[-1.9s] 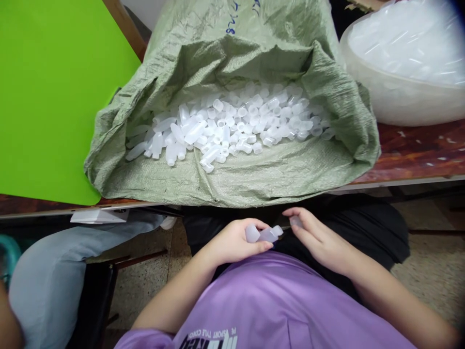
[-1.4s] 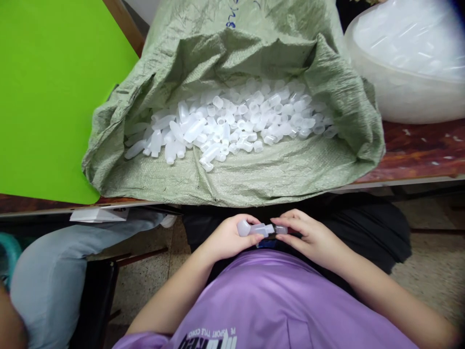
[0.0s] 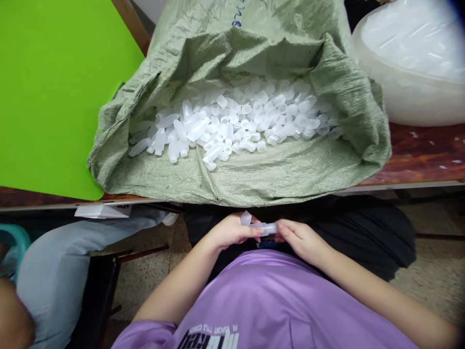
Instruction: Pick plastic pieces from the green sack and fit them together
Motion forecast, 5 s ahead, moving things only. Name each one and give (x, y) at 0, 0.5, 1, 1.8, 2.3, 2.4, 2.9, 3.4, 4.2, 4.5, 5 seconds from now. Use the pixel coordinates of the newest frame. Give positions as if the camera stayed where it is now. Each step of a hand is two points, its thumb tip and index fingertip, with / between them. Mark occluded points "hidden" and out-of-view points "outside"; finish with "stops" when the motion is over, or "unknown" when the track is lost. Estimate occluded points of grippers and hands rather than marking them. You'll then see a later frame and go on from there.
translucent white plastic tube: (246, 218) (252, 222) (253, 217) (256, 222) (260, 228) (261, 228) (263, 226) (264, 228) hidden hidden hidden
small translucent plastic cap: hidden hidden hidden (268, 234) (277, 233) (276, 231) (277, 227) (275, 230) hidden hidden hidden
left hand: (264, 232)/(261, 228) (268, 236)/(262, 232) (270, 225)/(258, 216) (258, 215)/(262, 224) (261, 218)/(263, 231) (261, 217)/(264, 230) (261, 216)/(265, 227) (263, 218)/(265, 228) (257, 208)/(261, 213) (258, 221)/(259, 215) (163, 165)/(168, 161)
right hand: (275, 231)/(270, 232) (269, 231)/(266, 231) (278, 172)/(274, 171) (275, 242)/(262, 234) (286, 239)/(272, 232) (289, 239)/(274, 233) (280, 222)/(281, 241) (277, 226)/(274, 237) (273, 217)/(265, 221) (276, 225)/(272, 223) (275, 153)/(283, 130)

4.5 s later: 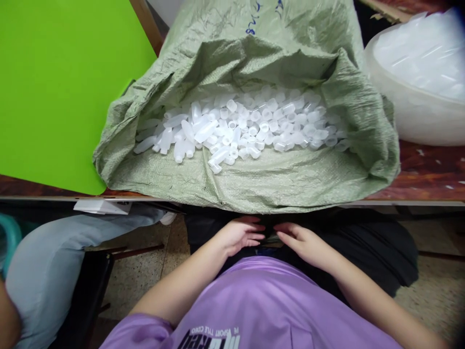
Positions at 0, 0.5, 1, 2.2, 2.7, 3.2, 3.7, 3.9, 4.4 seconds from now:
handful of white plastic tubes: hidden hidden (176, 139) (174, 150) (175, 154) (172, 143) (163, 150) (170, 157) (245, 246)
small translucent plastic cap: hidden hidden hidden (299, 141) (303, 134) (290, 177) (292, 180) (291, 179) (296, 223)
left hand: (260, 227)/(261, 221) (171, 165)/(176, 161) (182, 134)/(157, 123) (180, 165)/(166, 144) (176, 170)/(179, 152) (179, 159)/(175, 143) (174, 164)/(169, 150) (181, 176)/(177, 157) (252, 280)/(264, 254)
right hand: (278, 233)/(274, 230) (282, 160)/(291, 138) (296, 144)/(292, 138) (290, 144)/(295, 144) (296, 138)/(296, 126) (284, 186)/(281, 172) (286, 188)/(285, 174) (284, 187)/(285, 172) (298, 236)/(290, 218)

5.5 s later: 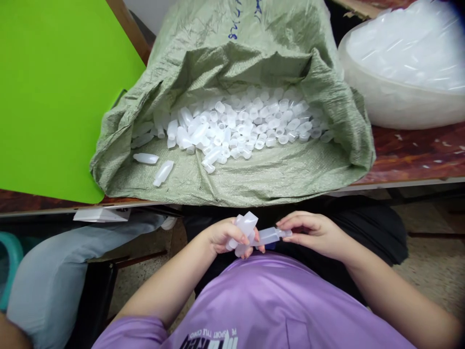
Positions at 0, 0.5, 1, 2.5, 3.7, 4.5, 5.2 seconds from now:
handful of white plastic tubes: (246, 231) (248, 237) (248, 231) (252, 219) (253, 224) (251, 222) (253, 217)
small translucent plastic cap: (286, 233) (275, 241) (274, 233) hidden hidden hidden hidden
small translucent plastic cap: hidden hidden hidden hidden (281, 226) (276, 228) (272, 218)
left hand: (244, 243)/(256, 241) (249, 257)/(257, 251) (253, 251)/(259, 243) (265, 230)/(263, 222) (263, 224)/(265, 223) (264, 222)/(262, 220) (266, 217)/(261, 220)
right hand: (289, 242)/(281, 234) (275, 244)/(271, 241) (274, 236)/(269, 230) (281, 155)/(277, 152) (287, 233)/(276, 225) (274, 233)/(271, 227) (270, 219)/(269, 213)

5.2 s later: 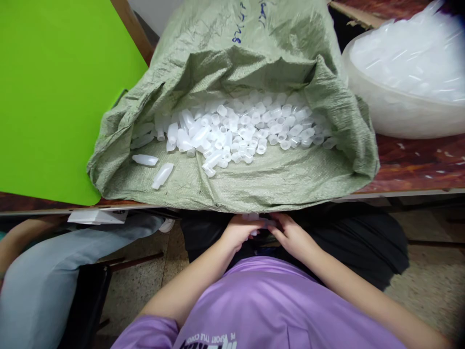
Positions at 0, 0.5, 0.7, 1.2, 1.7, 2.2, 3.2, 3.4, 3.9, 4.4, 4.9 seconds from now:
small translucent plastic cap: hidden hidden (261, 153) (267, 234) (280, 229) (270, 230) (273, 231) (273, 229) (272, 237) hidden hidden
left hand: (266, 222)/(261, 225) (265, 223)/(259, 216) (263, 225)/(256, 217) (259, 221)/(258, 222) (254, 214)/(257, 220) (256, 216)/(256, 223) (261, 218)/(257, 225) (260, 218)/(256, 224) (261, 222)/(256, 229) (251, 211)/(248, 213) (241, 208)/(253, 224)
right hand: (270, 225)/(269, 218) (270, 152)/(267, 140) (262, 157)/(261, 151) (271, 243)/(257, 230) (283, 236)/(275, 227) (281, 242)/(266, 238) (274, 231)/(272, 234) (272, 235)/(272, 228) (267, 240)/(274, 245) (273, 245)/(275, 247) (243, 163)/(249, 156)

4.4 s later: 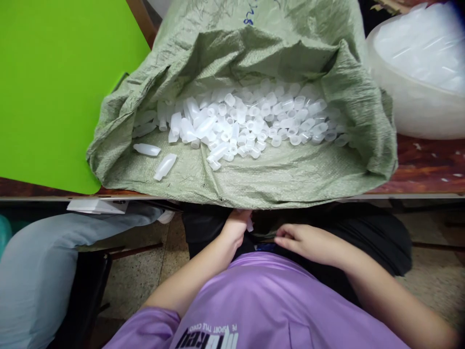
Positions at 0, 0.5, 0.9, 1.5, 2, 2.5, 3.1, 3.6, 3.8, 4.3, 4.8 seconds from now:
handful of white plastic tubes: (249, 224) (251, 225) (262, 222) (264, 224) (265, 226) (273, 222) (276, 227) (268, 231) (268, 235) (276, 238) (265, 246)
small translucent plastic cap: hidden (254, 155) (280, 227) (283, 222) (291, 231) (285, 228) (292, 229) (360, 224) (412, 219) (290, 236) (282, 246)
left hand: (255, 207)/(252, 209) (245, 203)/(256, 220) (259, 210)/(256, 218) (270, 222)/(270, 222) (260, 231)/(264, 220) (264, 232)/(270, 213) (276, 241)/(275, 219) (272, 242)/(272, 227) (278, 246)/(272, 228) (285, 249)/(275, 253) (272, 229)/(271, 259)
right hand: (276, 242)/(278, 244) (251, 157)/(257, 150) (281, 236)/(276, 228) (281, 227)/(280, 220) (293, 230)/(289, 226) (278, 225)/(278, 226) (279, 225)/(279, 225) (453, 190)/(434, 178) (430, 205)/(412, 190) (287, 244)/(283, 232) (291, 255)/(281, 257)

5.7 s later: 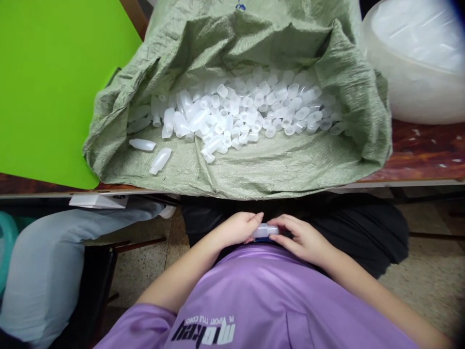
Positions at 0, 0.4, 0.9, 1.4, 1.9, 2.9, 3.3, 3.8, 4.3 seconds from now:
small translucent plastic cap: hidden hidden hidden hidden hidden (290, 164) (294, 161) (268, 218) (270, 225)
translucent white plastic tube: (142, 144) (142, 144) (142, 144) (142, 144) (142, 144) hidden hidden (222, 198) (231, 210)
translucent white plastic tube: (161, 161) (161, 161) (161, 161) (161, 161) (161, 161) (143, 149) (155, 153) (251, 207) (256, 219)
left hand: (268, 215)/(259, 235) (268, 219)/(257, 236) (267, 222)/(259, 237) (244, 199)/(251, 200) (192, 186)/(197, 191) (130, 154)/(138, 146) (145, 153)/(152, 145) (246, 196)/(244, 202) (251, 205)/(253, 220)
right hand: (272, 236)/(267, 229) (268, 244)/(273, 244) (264, 235)/(277, 246) (276, 204)/(272, 205) (295, 143)/(296, 138) (283, 172)/(285, 161) (287, 170)/(289, 155) (272, 226)/(262, 212) (283, 237)/(267, 232)

